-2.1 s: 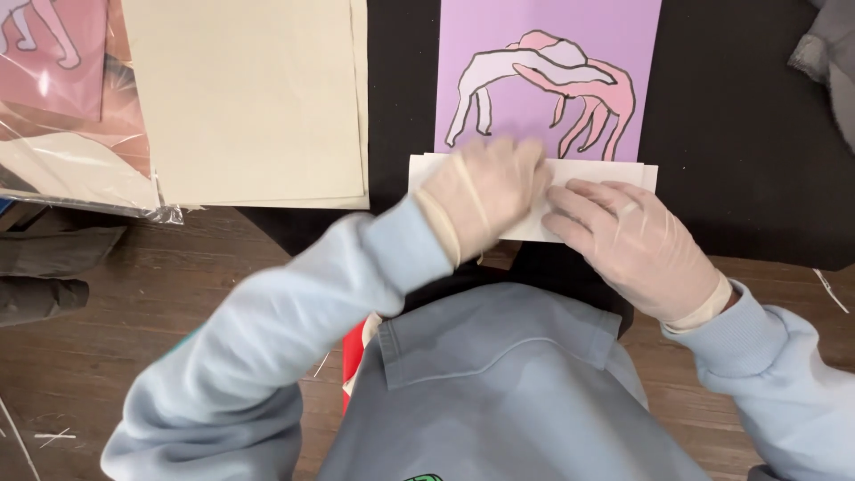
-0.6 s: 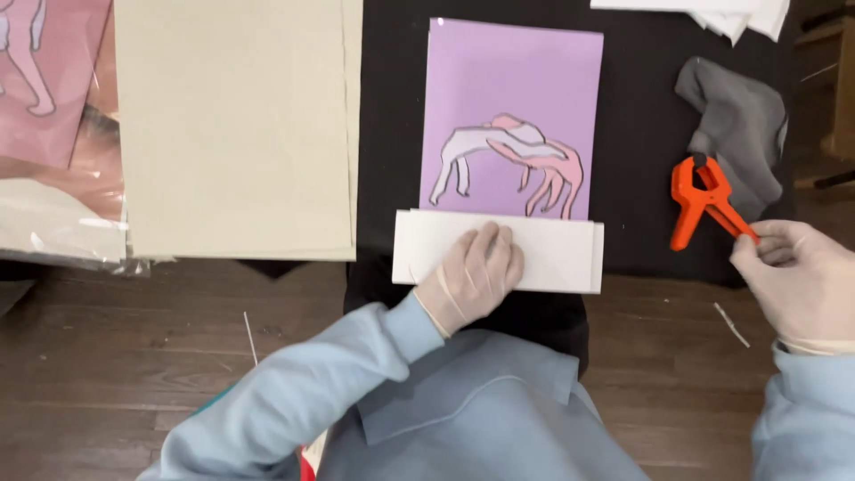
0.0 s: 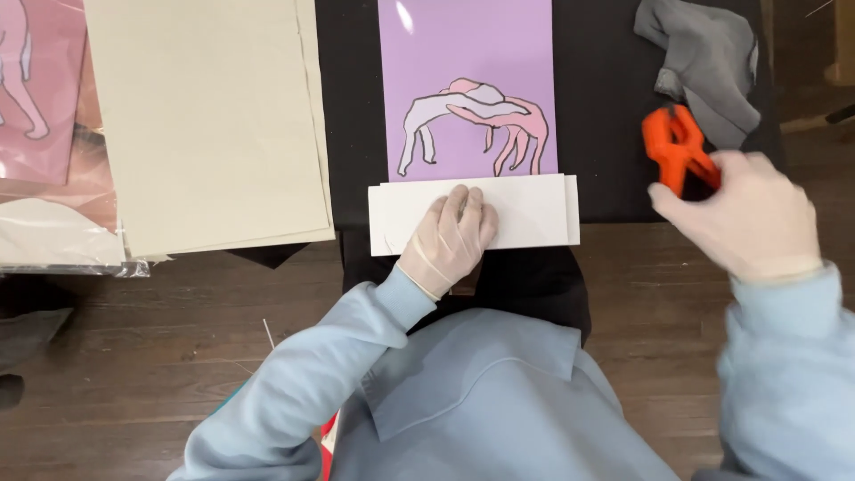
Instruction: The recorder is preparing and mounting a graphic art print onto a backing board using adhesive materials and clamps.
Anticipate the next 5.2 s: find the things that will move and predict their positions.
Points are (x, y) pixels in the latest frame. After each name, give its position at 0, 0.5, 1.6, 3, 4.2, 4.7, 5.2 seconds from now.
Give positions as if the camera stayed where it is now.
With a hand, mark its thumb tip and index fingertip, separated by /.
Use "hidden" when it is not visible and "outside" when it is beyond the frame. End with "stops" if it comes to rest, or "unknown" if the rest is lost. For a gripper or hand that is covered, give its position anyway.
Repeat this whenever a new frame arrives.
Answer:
folded white paper strip: (474, 214) (471, 214) (456, 214) (448, 206) (488, 204) (484, 197) (479, 213)
orange spring clamp: (679, 150) (548, 313) (556, 263) stops
orange spring clamp: hidden hidden hidden hidden (428, 272) (469, 262) (469, 262)
left hand: (470, 220)/(481, 202) (473, 220)/(482, 199) (466, 241)/(471, 209) (442, 239)/(458, 211) (466, 204)/(488, 178) (458, 206)/(484, 196) (454, 236)/(480, 199)
right hand: (657, 202)/(711, 172) (545, 345)/(528, 329) (558, 59)/(555, 71) unknown

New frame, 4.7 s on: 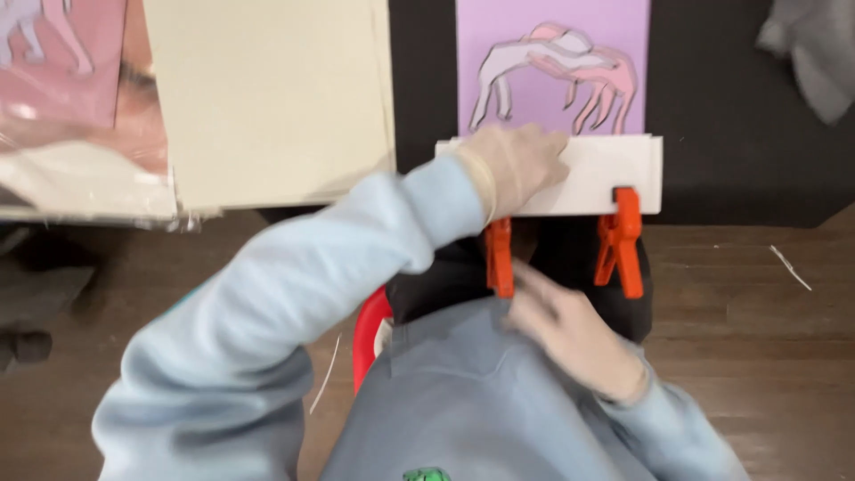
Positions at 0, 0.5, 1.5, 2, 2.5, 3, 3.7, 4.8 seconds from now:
folded white paper strip: (554, 176) (541, 203) (583, 182) (577, 173) (582, 183) (540, 192) stops
gray cloth: (815, 47) (815, 47) (815, 47) (815, 47) (815, 47) (815, 47) outside outside
left hand: (520, 184)/(549, 175) (519, 218)/(552, 179) (589, 227)/(595, 174) (609, 223)/(595, 180) (631, 225)/(606, 181) (646, 111)/(617, 102) (673, 30)/outside (670, 31)/outside
right hand: (526, 302)/(508, 266) outside outside outside outside (636, 23)/outside outside outside

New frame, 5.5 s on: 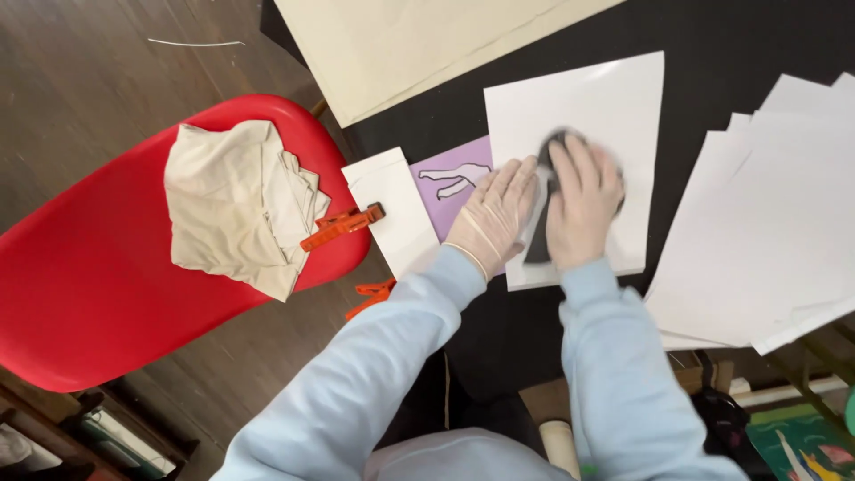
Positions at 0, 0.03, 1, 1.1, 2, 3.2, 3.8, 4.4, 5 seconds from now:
gray cloth: (561, 184) (563, 168) (562, 146) (571, 138) (581, 229) (551, 138) (540, 155) (546, 152) (551, 203)
right hand: (565, 194)/(556, 147) (564, 178)/(554, 131) (556, 139)/(548, 107) (566, 134)/(562, 100) (569, 217)/(563, 198) (542, 142)/(527, 105) (546, 145)/(533, 114) (547, 144)/(533, 114) (558, 192)/(546, 159)

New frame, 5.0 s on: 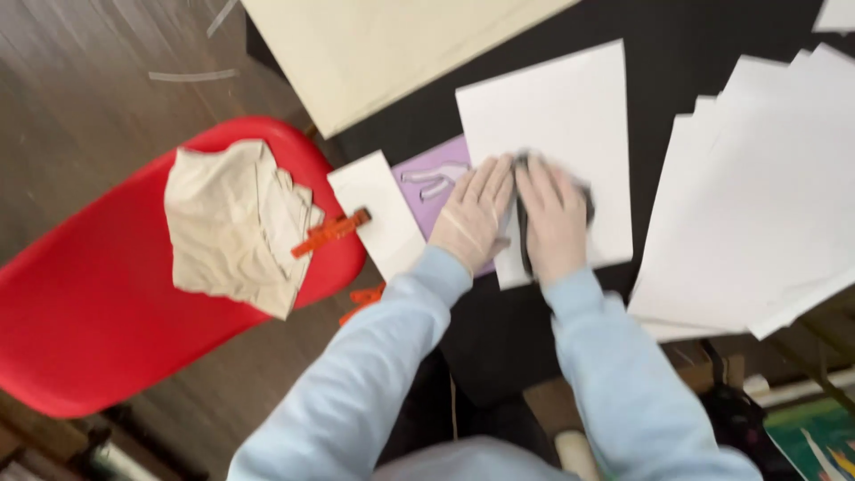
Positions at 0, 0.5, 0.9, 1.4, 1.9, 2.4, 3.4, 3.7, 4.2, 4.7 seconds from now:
glossy white sheet: (549, 162) (549, 162) (549, 162) (549, 162) (549, 162) (549, 162) (729, 221) (715, 209) stops
gray cloth: (545, 207) (574, 223) (543, 257) (575, 242) (540, 302) (520, 350) (521, 339) stops
left hand: (507, 245)/(512, 169) (507, 242)/(510, 166) (505, 240)/(506, 165) (505, 241)/(506, 164) (500, 217)/(505, 163) (494, 210)/(507, 161) (475, 208)/(494, 170) (478, 207)/(495, 173) (485, 203)/(498, 171) (465, 233)/(468, 193)
right hand: (552, 196)/(539, 165) (560, 224)/(553, 199) (551, 245)/(540, 222) (563, 248)/(554, 225) (563, 302)/(567, 275) (521, 352)/(518, 342) (758, 296)/(787, 279) (717, 287)/(751, 267) (521, 232)/(526, 197) (500, 228)/(501, 187)

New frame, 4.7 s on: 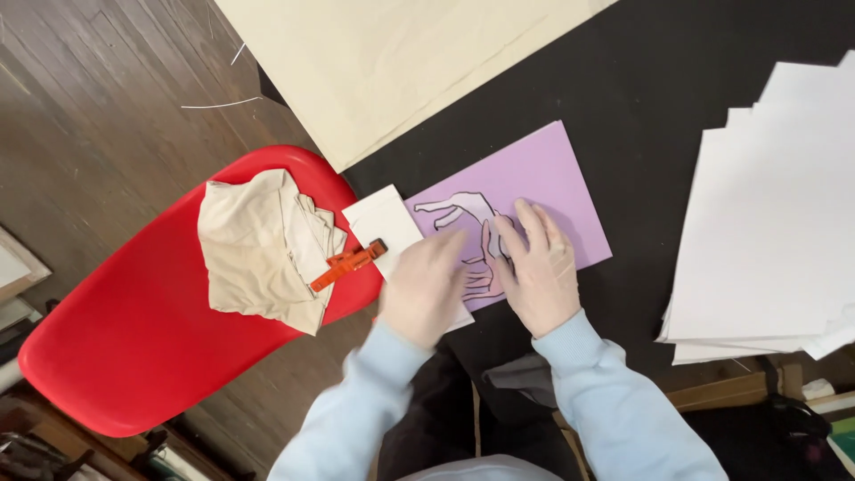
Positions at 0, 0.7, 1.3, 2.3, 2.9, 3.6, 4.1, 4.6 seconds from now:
folded white paper strip: (393, 238) (393, 238) (393, 238) (393, 238) (393, 238) (393, 238) (393, 238) (412, 265)
orange spring clamp: (366, 353) (366, 353) (366, 353) (410, 319) (398, 311) (783, 120) (750, 111) (750, 111)
orange spring clamp: (349, 265) (364, 254) (301, 256) (548, 40) stops
left hand: (459, 271)/(457, 232) (360, 269)/(347, 252) (313, 270)/(296, 248) (400, 345)/(376, 303) (384, 327)/(376, 309) (741, 144)/(764, 88) (415, 260)/(373, 249) (390, 263)/(393, 247)
right hand: (501, 259)/(499, 217) (498, 251)/(501, 211) (502, 249)/(505, 208) (507, 249)/(509, 208) (506, 248)/(511, 206) (486, 232)/(500, 190) (516, 243)/(519, 201) (510, 248)/(513, 204)

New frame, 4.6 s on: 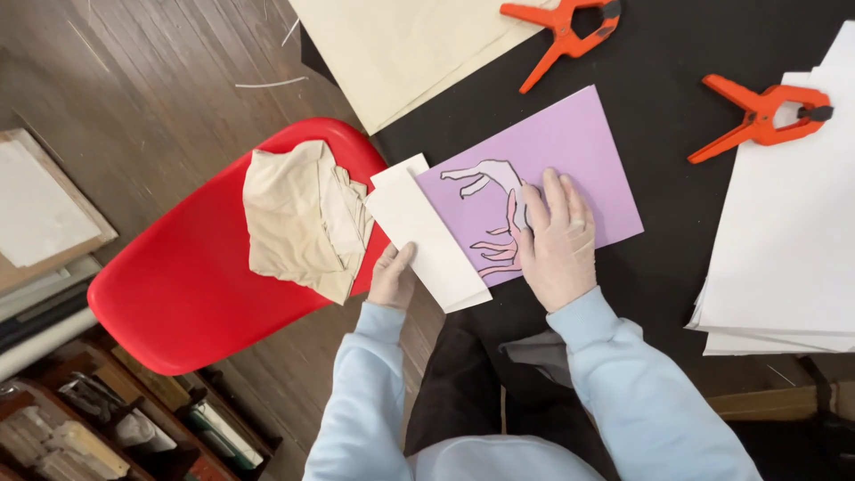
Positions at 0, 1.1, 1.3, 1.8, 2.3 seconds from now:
purple art print: (514, 190) (514, 190) (514, 190) (514, 190) (520, 171)
folded white paper strip: (426, 237) (350, 292) (508, 265) outside (735, 285)
left hand: (407, 247)/(412, 234) (329, 298)/(330, 265) (457, 266)/(465, 222) (532, 289)/(507, 253) (454, 251)/(422, 228)
right hand: (522, 233)/(528, 188) (533, 236)/(539, 190) (550, 243)/(552, 215) (796, 353)/(838, 332) (607, 281)/(633, 248)

